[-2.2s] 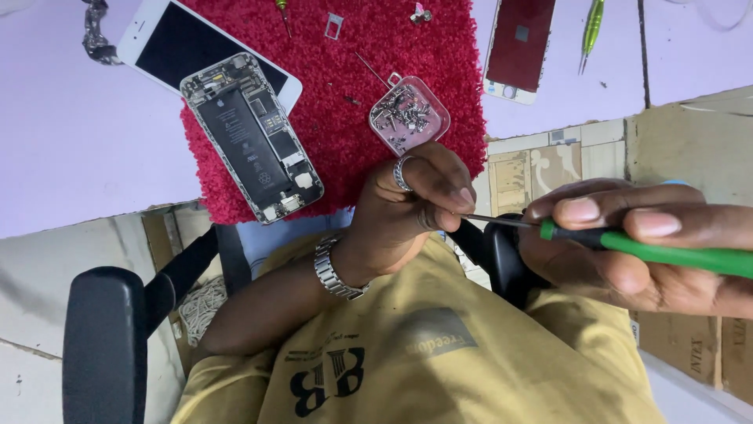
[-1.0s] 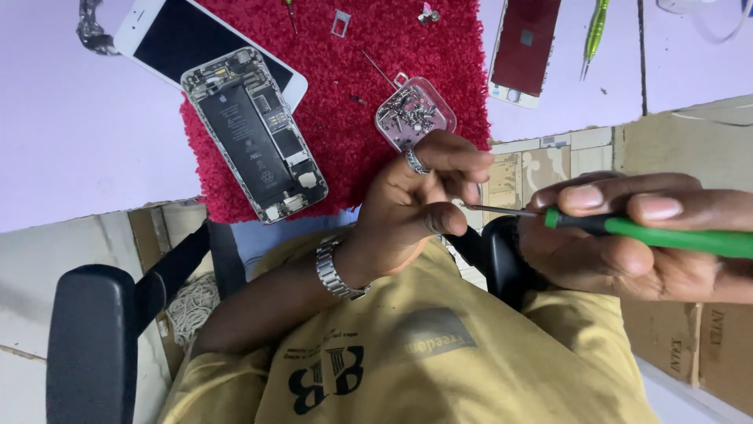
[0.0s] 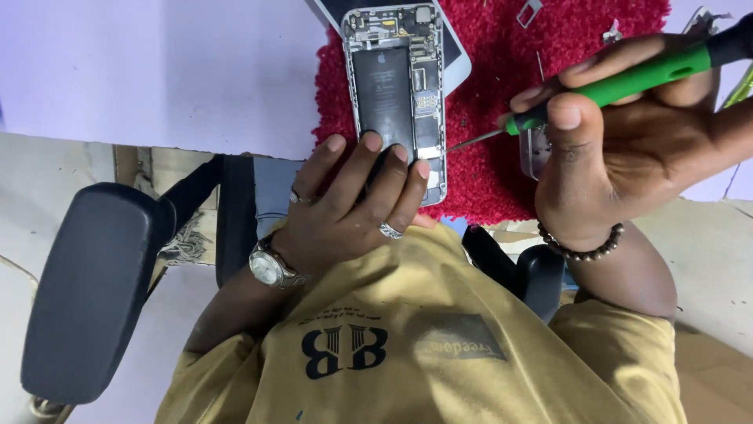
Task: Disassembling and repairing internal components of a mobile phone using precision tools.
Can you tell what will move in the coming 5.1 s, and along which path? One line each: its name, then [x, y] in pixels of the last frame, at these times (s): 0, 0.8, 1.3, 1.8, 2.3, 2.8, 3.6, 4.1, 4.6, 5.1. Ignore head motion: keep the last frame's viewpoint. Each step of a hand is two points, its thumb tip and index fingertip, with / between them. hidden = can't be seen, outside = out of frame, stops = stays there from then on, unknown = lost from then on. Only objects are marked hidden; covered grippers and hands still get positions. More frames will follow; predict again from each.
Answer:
green and black precision screwdriver: [629, 82] [599, 81] [595, 92] [567, 144] [494, 168] [530, 165] [588, 139] [643, 153] [706, 204] [738, 250]
opened phone with exposed battery: [395, 104] [389, 102] [388, 103] [385, 101] [384, 104] [388, 102] [393, 100] [396, 108] [404, 102] [425, 108]
left hand: [431, 206]/[422, 166] [409, 160]/[418, 164] [427, 163]/[420, 156] [422, 156]/[418, 155] [420, 157]/[419, 156] [424, 157]/[417, 158] [421, 151]/[421, 153] [430, 263]/[413, 162] [488, 171]/[489, 174] [479, 188]/[473, 164]
right hand: [595, 106]/[629, 95] [551, 107]/[657, 92] [536, 106]/[687, 86] [563, 144]/[660, 129] [467, 221]/[513, 178] [454, 197]/[578, 198] [527, 145]/[499, 111] [591, 146]/[574, 135] [714, 205]/[655, 179] outside/[722, 241]

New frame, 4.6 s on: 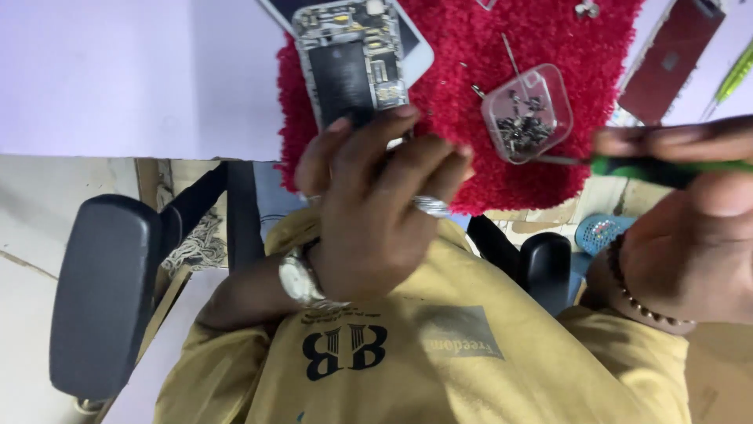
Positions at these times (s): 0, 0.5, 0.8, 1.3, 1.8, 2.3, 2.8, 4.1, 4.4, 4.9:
green and black precision screwdriver: [688, 172] [733, 220] [554, 160] [517, 134] [463, 157] [467, 166] [434, 177] [534, 146] [565, 157] [422, 171]
opened phone with exposed battery: [355, 88] [352, 90] [353, 101] [361, 98] [361, 95] [359, 94] [361, 94] [354, 100] [348, 104] [346, 106]
left hand: [465, 155]/[461, 156] [453, 172]/[438, 147] [400, 231]/[366, 152] [408, 205]/[369, 155] [409, 200]/[370, 154] [409, 202]/[368, 154] [412, 201]/[372, 152] [407, 191]/[367, 150] [412, 155]/[392, 160] [349, 149]/[335, 158]
right hand: [693, 172]/[637, 150] outside/[717, 212] [474, 182]/[475, 133] [485, 121]/[499, 104] [462, 184]/[450, 116] [454, 191]/[433, 177] [475, 203]/[424, 180] [524, 138]/[650, 159] [558, 139]/[538, 154] [396, 165]/[392, 147]

